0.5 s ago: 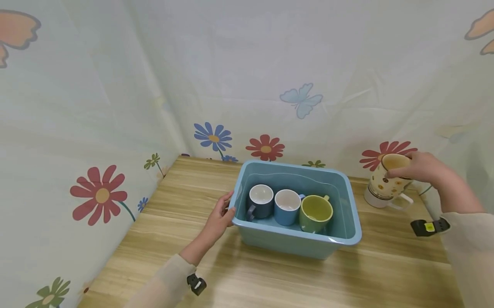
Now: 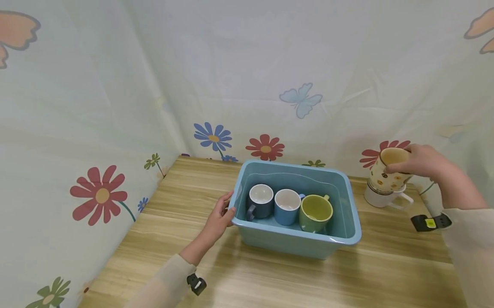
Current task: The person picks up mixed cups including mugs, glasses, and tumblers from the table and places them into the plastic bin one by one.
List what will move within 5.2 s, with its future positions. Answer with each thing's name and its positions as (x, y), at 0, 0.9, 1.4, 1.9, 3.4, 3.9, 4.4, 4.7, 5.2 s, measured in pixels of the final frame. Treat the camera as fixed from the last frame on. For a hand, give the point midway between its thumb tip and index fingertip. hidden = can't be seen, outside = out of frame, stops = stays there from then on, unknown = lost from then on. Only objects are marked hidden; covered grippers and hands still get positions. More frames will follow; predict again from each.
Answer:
cream patterned mug: (388, 171) (377, 165) (364, 164) (350, 166) (304, 180) (288, 187) (280, 194) (276, 198) (273, 203)
right hand: (387, 163) (375, 156) (361, 158) (345, 160) (296, 173) (281, 179) (272, 186) (269, 190) (267, 196)

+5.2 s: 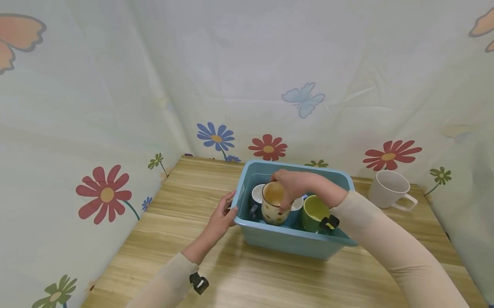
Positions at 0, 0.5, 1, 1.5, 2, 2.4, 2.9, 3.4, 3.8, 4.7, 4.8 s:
cream patterned mug: (276, 203) (273, 206) (271, 209) (270, 210) (265, 212) (263, 215) (262, 218) stops
right hand: (269, 196) (267, 200) (265, 203) (262, 207) (257, 210) (255, 214) (254, 218) (255, 218) (257, 217) (272, 199) (278, 195)

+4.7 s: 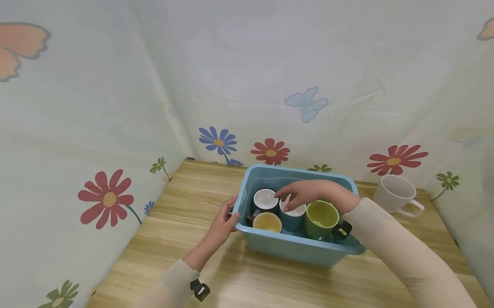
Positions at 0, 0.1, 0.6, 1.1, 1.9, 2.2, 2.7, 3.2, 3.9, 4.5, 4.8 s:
right hand: (274, 204) (280, 200) (311, 196) (341, 191) (379, 197) (393, 197) (398, 187) (390, 184) stops

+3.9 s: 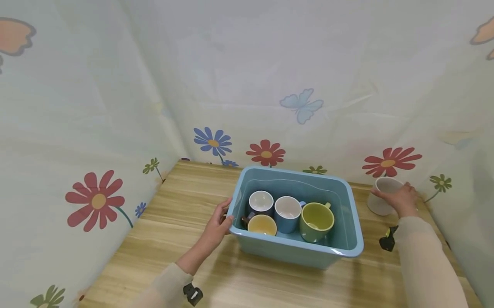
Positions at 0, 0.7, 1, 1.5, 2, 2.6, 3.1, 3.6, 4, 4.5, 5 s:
large white mug: (384, 196) (383, 196) (383, 197) (384, 200) (385, 200) (385, 196) (384, 193) (387, 195) (389, 191) (390, 188) (386, 182)
right hand: (384, 187) (382, 186) (383, 187) (383, 193) (383, 192) (383, 189) (383, 185) (385, 184) (385, 180) (390, 175) (388, 169)

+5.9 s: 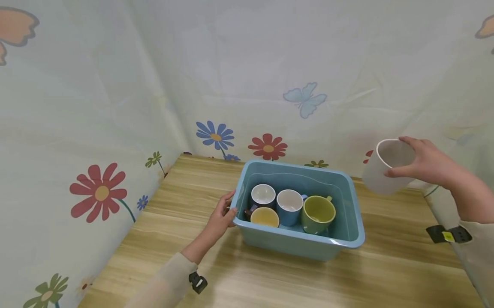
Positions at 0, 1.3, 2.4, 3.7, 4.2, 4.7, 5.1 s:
large white mug: (389, 167) (334, 177) (311, 197) (304, 211) (302, 212) stops
right hand: (386, 156) (330, 167) (303, 185) (291, 202) (290, 204) (287, 207) (287, 209)

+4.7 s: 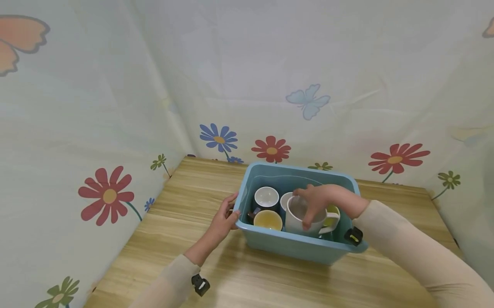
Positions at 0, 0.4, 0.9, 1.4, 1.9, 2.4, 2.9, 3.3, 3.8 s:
right hand: (290, 209) (290, 211) (287, 213) (287, 215) (287, 217) (287, 218) (287, 222) stops

